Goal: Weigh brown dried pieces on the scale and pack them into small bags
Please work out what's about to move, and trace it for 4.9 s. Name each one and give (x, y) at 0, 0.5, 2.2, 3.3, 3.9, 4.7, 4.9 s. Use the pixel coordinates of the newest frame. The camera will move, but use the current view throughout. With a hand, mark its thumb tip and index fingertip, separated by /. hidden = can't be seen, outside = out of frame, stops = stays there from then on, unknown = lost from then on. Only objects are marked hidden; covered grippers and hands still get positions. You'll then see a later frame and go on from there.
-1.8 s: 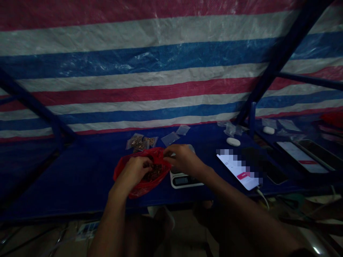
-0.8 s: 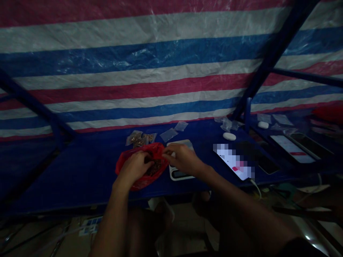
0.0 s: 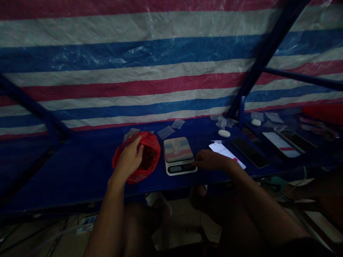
red plastic bag of dried pieces: (137, 157) (137, 159) (130, 163) (129, 162) (129, 163) (126, 160) (126, 160)
portion of brown dried pieces: hidden hidden (137, 160) (167, 139) (174, 142) (176, 145) (176, 145)
left hand: (142, 145)/(142, 135) (129, 165)/(123, 164) unknown
right hand: (193, 165)/(200, 170) (194, 162)/(203, 169) (139, 165)/(140, 157) (165, 143)/(162, 144) (176, 142)/(172, 143) (180, 140)/(175, 139) (183, 154)/(182, 155)

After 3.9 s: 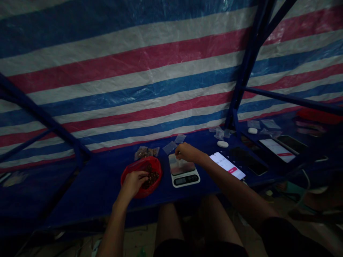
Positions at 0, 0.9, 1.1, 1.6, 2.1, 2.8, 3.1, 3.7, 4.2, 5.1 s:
red plastic bag of dried pieces: (141, 177) (140, 174) (140, 174) (140, 174) (140, 174) (142, 175) (144, 179) (145, 178) (145, 177) (152, 170)
left hand: (148, 177)/(150, 175) (175, 156)/(180, 154) (178, 156)/(182, 156) (180, 156)/(184, 154) (172, 160)/(173, 158) (146, 176)/(149, 175) (148, 181)/(152, 173) (150, 177)/(154, 174) (154, 175)/(157, 172) (178, 156)/(183, 157)
right hand: (179, 156)/(176, 158) (182, 154)/(178, 154) (186, 166)/(185, 167) (186, 160)/(186, 162) (181, 150)/(180, 153) (154, 174)/(150, 177) (152, 174)/(151, 174) (161, 165)/(159, 169) unknown

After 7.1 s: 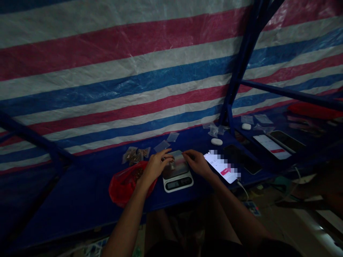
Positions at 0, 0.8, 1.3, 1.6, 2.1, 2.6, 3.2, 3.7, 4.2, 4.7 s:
left hand: (172, 158)/(173, 149) (145, 180)/(148, 179) (145, 178)/(150, 176) (145, 178)/(149, 176) (169, 158)/(175, 158) (172, 159)/(177, 157) (173, 157)/(178, 154) (164, 160)/(166, 161) (168, 154)/(171, 155) (168, 154)/(172, 153)
right hand: (184, 155)/(182, 155) (192, 156)/(190, 160) (192, 156)/(190, 162) (192, 156)/(190, 162) (192, 156)/(191, 163) (193, 156)/(191, 162) (193, 155)/(191, 162) (187, 157)/(186, 159) (179, 158)/(178, 159) (174, 162)/(172, 161)

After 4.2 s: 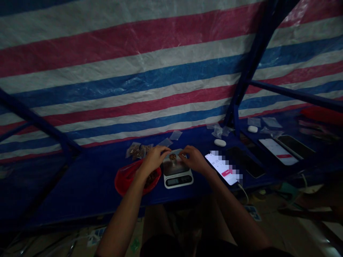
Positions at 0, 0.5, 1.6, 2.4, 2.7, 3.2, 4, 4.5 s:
left hand: (170, 152)/(173, 152) (170, 152)/(174, 150) (171, 151)/(174, 149) (161, 154)/(165, 152) (159, 156)/(163, 154) (160, 153)/(164, 152) (172, 145)/(167, 134) (170, 141)/(167, 132)
right hand: (180, 156)/(180, 157) (176, 159)/(173, 159) (179, 153)/(177, 154) (177, 150)/(175, 151) (175, 159)/(174, 159) (179, 152)/(178, 155) (190, 153)/(190, 159) (185, 155)/(185, 158)

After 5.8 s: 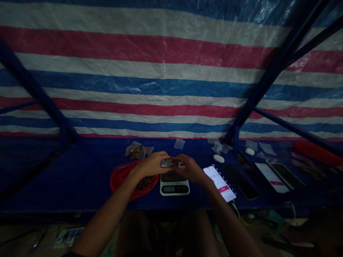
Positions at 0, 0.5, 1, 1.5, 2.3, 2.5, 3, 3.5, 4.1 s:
small clear plastic cup: (176, 163) (173, 156) (178, 150) (176, 167) stops
small clear zip bag: (166, 163) (164, 161) (166, 155) (154, 149) (153, 154) stops
portion of brown dried pieces: (175, 163) (170, 161) (165, 159) (156, 153) stops
pinch of brown dried pieces: hidden hidden hidden hidden hidden hidden hidden (146, 174) (166, 161)
left hand: (169, 168)/(172, 164) (173, 165)/(173, 150) (167, 159)/(167, 145) (156, 151)/(154, 142) (149, 185)/(154, 181) (147, 183)/(155, 180) (146, 181)/(153, 179) (145, 175)/(149, 178) (165, 164)/(168, 164)
right hand: (174, 168)/(171, 163) (171, 161)/(166, 158) (178, 156)/(174, 147) (177, 170)/(175, 161) (190, 168)/(189, 167) (191, 167)/(190, 167) (192, 167)/(190, 169) stops

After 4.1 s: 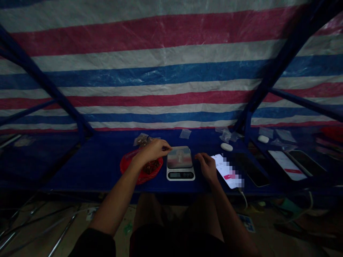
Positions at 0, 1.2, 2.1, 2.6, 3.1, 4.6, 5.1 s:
pinch of brown dried pieces: (171, 149) (180, 154) stops
left hand: (169, 152)/(173, 153) (145, 162)/(148, 162) (147, 158)/(149, 156) (143, 158)/(144, 161) (143, 165)/(141, 167) (179, 154)/(184, 153) (171, 150)/(175, 149)

